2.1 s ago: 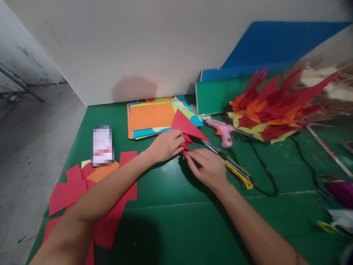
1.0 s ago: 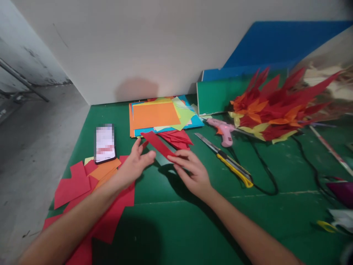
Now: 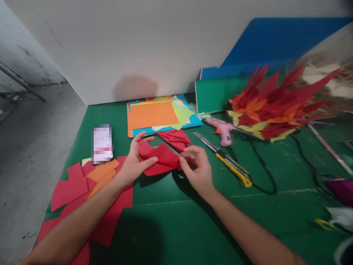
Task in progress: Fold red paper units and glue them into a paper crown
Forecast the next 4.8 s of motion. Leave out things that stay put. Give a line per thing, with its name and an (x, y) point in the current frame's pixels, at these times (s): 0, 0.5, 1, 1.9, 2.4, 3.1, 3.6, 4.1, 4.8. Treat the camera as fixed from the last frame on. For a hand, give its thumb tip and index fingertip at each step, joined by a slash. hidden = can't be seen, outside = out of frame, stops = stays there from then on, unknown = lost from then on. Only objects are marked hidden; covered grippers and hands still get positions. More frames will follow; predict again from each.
red square paper sheet: (159, 158) (156, 162) (156, 171) (158, 170) (160, 152) (162, 158) (163, 167) (167, 171) (166, 161)
left hand: (158, 157)/(146, 132) (145, 147)/(132, 132) (147, 154)/(148, 150) (151, 160)/(155, 154) (139, 177)/(146, 152) (152, 163)/(145, 144) (150, 159)/(150, 156) (159, 167)/(158, 170) (158, 166)/(155, 164)
right hand: (180, 157)/(184, 151) (180, 161)/(175, 162) (182, 167)/(165, 162) (170, 176)/(160, 179) (177, 163)/(180, 164) (177, 157)/(179, 143) (174, 158)/(175, 158) (175, 159)/(182, 143) (164, 162)/(164, 158)

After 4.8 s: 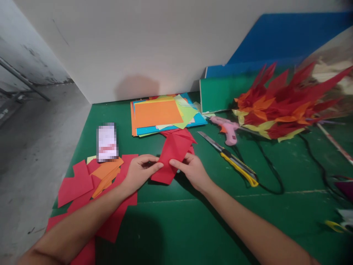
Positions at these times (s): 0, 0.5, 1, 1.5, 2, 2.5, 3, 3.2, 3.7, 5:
red square paper sheet: (171, 159) (171, 160) (171, 161) (171, 167) (164, 163) stops
left hand: (163, 164)/(160, 163) (163, 165)/(161, 161) (162, 162)/(160, 156) (160, 165)/(166, 161) (156, 161)/(161, 155) (154, 158)/(158, 153) (155, 159)/(161, 155) stops
right hand: (170, 160)/(169, 157) (169, 161)/(168, 156) (168, 161)/(167, 156) (172, 156)/(171, 154) (171, 158)/(174, 143) (164, 171)/(155, 165) (164, 171)/(157, 167) (164, 172)/(156, 168) (164, 172)/(156, 169) (164, 170)/(160, 160)

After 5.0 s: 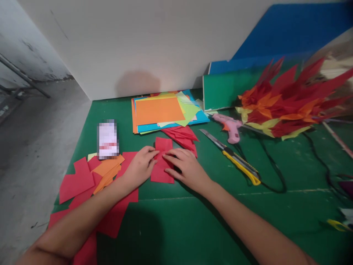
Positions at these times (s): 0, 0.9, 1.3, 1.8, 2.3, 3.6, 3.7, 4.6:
red square paper sheet: (163, 160) (163, 161) (163, 160) (163, 161) (163, 161) (164, 153) (164, 154) (163, 157)
left hand: (155, 158)/(163, 153) (155, 158)/(161, 153) (155, 158)/(161, 153) (154, 159)/(161, 153) (155, 159)/(162, 154) (154, 153)/(158, 147) (154, 153)/(158, 146) (154, 156)/(162, 151)
right hand: (166, 167)/(162, 157) (171, 183)/(174, 184) (170, 161)/(172, 157) (170, 164)/(169, 153) (171, 154)/(172, 141) (179, 155)/(169, 151) (179, 156)/(168, 149) (175, 156)/(177, 160)

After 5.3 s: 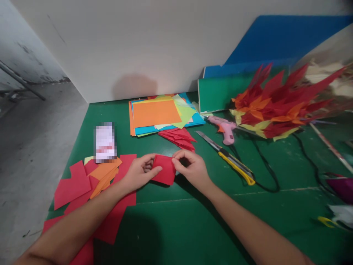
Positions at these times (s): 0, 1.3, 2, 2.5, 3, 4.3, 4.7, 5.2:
red square paper sheet: (164, 169) (166, 173) (167, 172) (167, 173) (164, 175) (164, 172) (164, 170) (163, 186)
left hand: (162, 167)/(162, 157) (160, 166)/(159, 168) (159, 164)/(161, 166) (159, 165)/(160, 169) (155, 164)/(155, 170) (154, 163)/(155, 169) (154, 162)/(155, 167) (165, 169)/(162, 169)
right hand: (173, 159)/(176, 164) (165, 166)/(169, 168) (166, 165)/(170, 168) (165, 166)/(170, 168) (169, 159)/(172, 166) (174, 155)/(174, 159) (172, 157)/(175, 160) (162, 169)/(168, 172)

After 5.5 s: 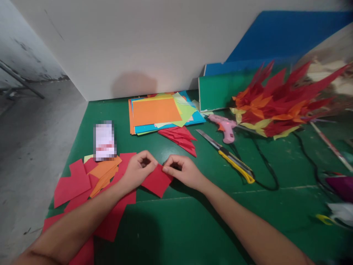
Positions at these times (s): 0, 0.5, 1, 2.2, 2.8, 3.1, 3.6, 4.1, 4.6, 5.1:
red square paper sheet: (158, 180) (154, 166) (162, 159) (163, 165) (176, 166) (172, 176) (170, 179) (166, 173) stops
left hand: (159, 161)/(153, 165) (149, 148)/(144, 154) (145, 145)/(149, 149) (159, 159)/(151, 148) (163, 168)/(166, 161) (161, 170)/(160, 150) (154, 170)/(166, 171) (142, 159)/(150, 164) (156, 172)/(167, 163) (164, 179)/(166, 162)
right hand: (162, 168)/(167, 171) (172, 163)/(169, 157) (170, 164)/(167, 164) (180, 152)/(177, 154) (173, 158)/(172, 151) (169, 166)/(167, 145) (168, 167)/(166, 143) (174, 160)/(172, 140) (174, 158)/(174, 139) (176, 154)/(171, 149)

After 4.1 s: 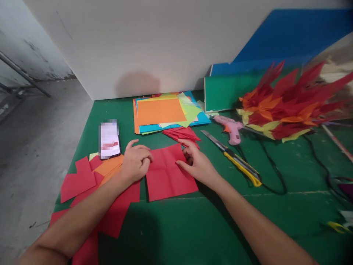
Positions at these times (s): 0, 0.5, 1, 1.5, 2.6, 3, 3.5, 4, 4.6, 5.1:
left hand: (147, 158)/(154, 163) (160, 171)/(172, 163) (168, 179)/(170, 161) (166, 177)/(168, 160) (170, 177)/(167, 158) (170, 178)/(162, 164) (169, 178)/(165, 161) stops
right hand: (178, 160)/(177, 140) (179, 158)/(179, 139) (181, 154)/(176, 149) (177, 155)/(171, 151) (171, 166)/(165, 163) (172, 168)/(166, 166) (173, 169)/(167, 168) (174, 168)/(167, 168) (174, 169)/(165, 167) (175, 169)/(165, 166)

